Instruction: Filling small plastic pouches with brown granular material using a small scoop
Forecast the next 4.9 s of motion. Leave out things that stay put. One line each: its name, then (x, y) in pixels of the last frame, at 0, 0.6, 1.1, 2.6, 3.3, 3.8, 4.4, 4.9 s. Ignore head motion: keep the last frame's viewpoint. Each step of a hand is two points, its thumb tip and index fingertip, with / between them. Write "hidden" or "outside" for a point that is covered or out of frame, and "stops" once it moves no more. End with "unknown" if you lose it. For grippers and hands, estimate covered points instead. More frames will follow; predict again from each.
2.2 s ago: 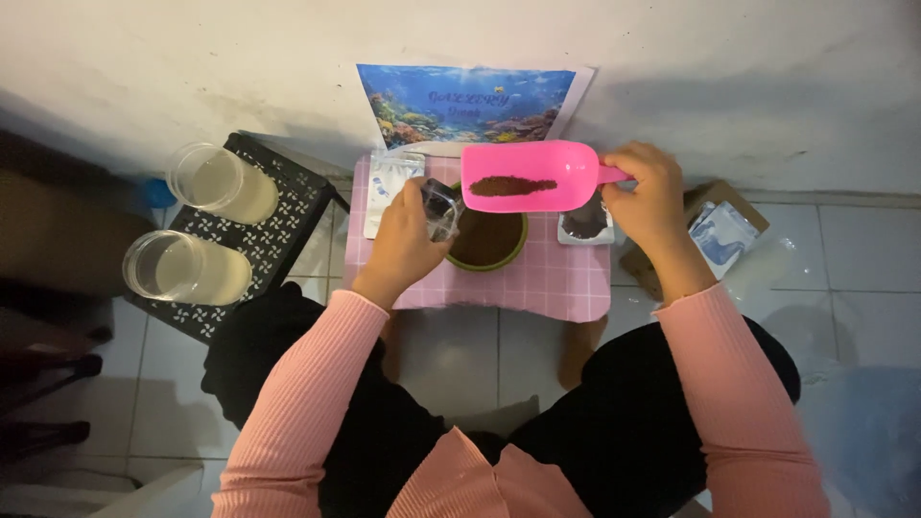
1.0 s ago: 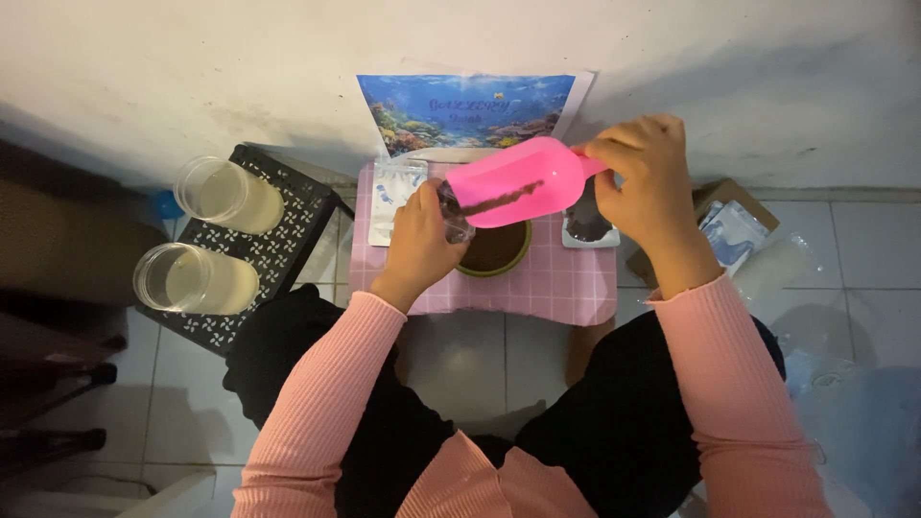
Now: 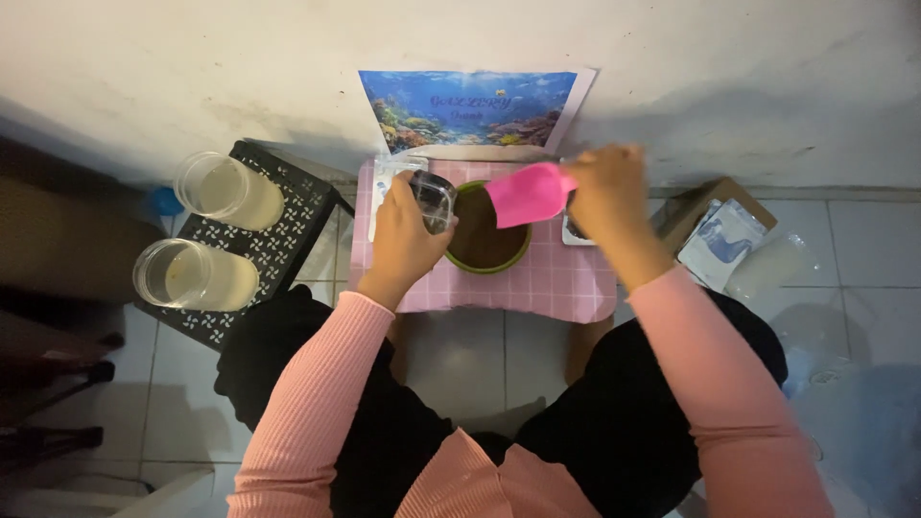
pink plastic scoop: (535, 193) (520, 228) stops
clear-front foil zip pouch: (432, 203) (431, 191) (492, 146) (484, 139) (488, 145) (480, 146) (462, 144) (468, 150)
left hand: (454, 221)/(414, 175) (457, 173)/(399, 152) (476, 199)/(459, 175) (484, 204)/(464, 172) (446, 182)/(460, 162) (442, 183)/(455, 157) (424, 181)/(439, 163) (426, 178)/(446, 173)
right hand: (582, 186)/(561, 182) (452, 253)/(454, 202) (499, 195)/(505, 187) (486, 200)/(496, 180) (512, 175)/(508, 163) (490, 207)/(524, 146) (492, 209)/(529, 142) (507, 186)/(505, 180)

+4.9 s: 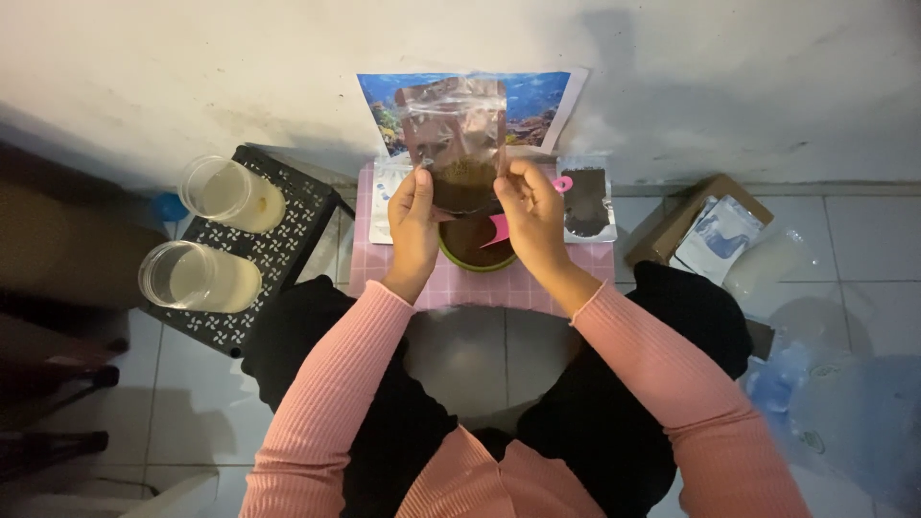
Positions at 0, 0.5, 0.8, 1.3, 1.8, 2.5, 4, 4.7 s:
clear-front foil zip pouch: (458, 147) (458, 144) (457, 143) (458, 140) (466, 144) (467, 134) (467, 150) (430, 180)
left hand: (418, 175)/(438, 171) (414, 174)/(437, 179) (410, 175)/(433, 182) (418, 173)/(438, 183) (462, 183)/(454, 178) (476, 185)/(454, 167) (424, 181)/(445, 173) (488, 202)/(394, 141)
right hand: (495, 182)/(493, 175) (501, 176)/(495, 182) (498, 177)/(496, 181) (499, 174)/(502, 175) (485, 187)/(507, 171) (501, 180)/(512, 163) (498, 165)/(507, 170) (465, 214)/(470, 222)

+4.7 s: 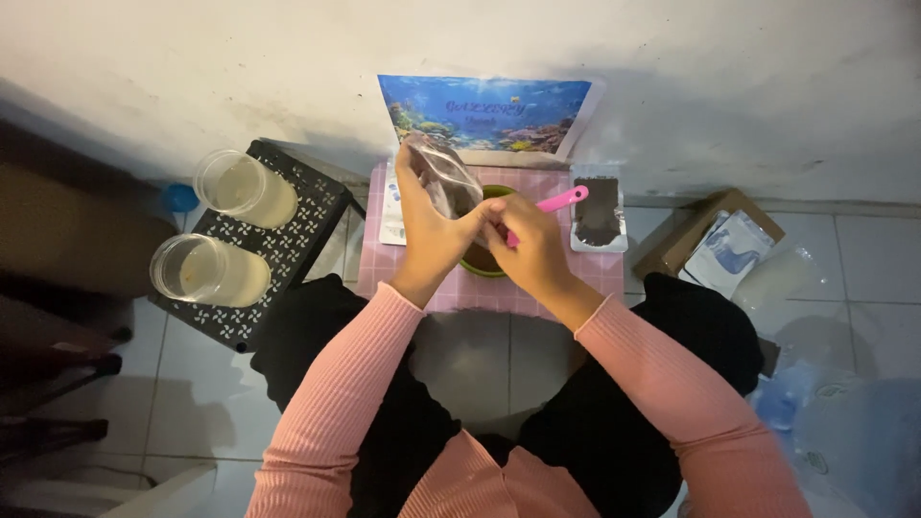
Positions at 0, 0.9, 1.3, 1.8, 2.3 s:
pink plastic scoop: (544, 209) (519, 223) (529, 227) (536, 220) (531, 227)
clear-front foil zip pouch: (448, 180) (420, 198) (419, 198) (424, 200) (429, 199)
left hand: (506, 204)/(412, 140) (440, 218)/(409, 155) (443, 216)/(410, 156) (448, 218)/(414, 160) (449, 221)/(419, 165)
right hand: (481, 215)/(487, 223) (562, 224)/(558, 211) (575, 238)/(574, 224) (574, 248)/(581, 230) (574, 248)/(575, 230)

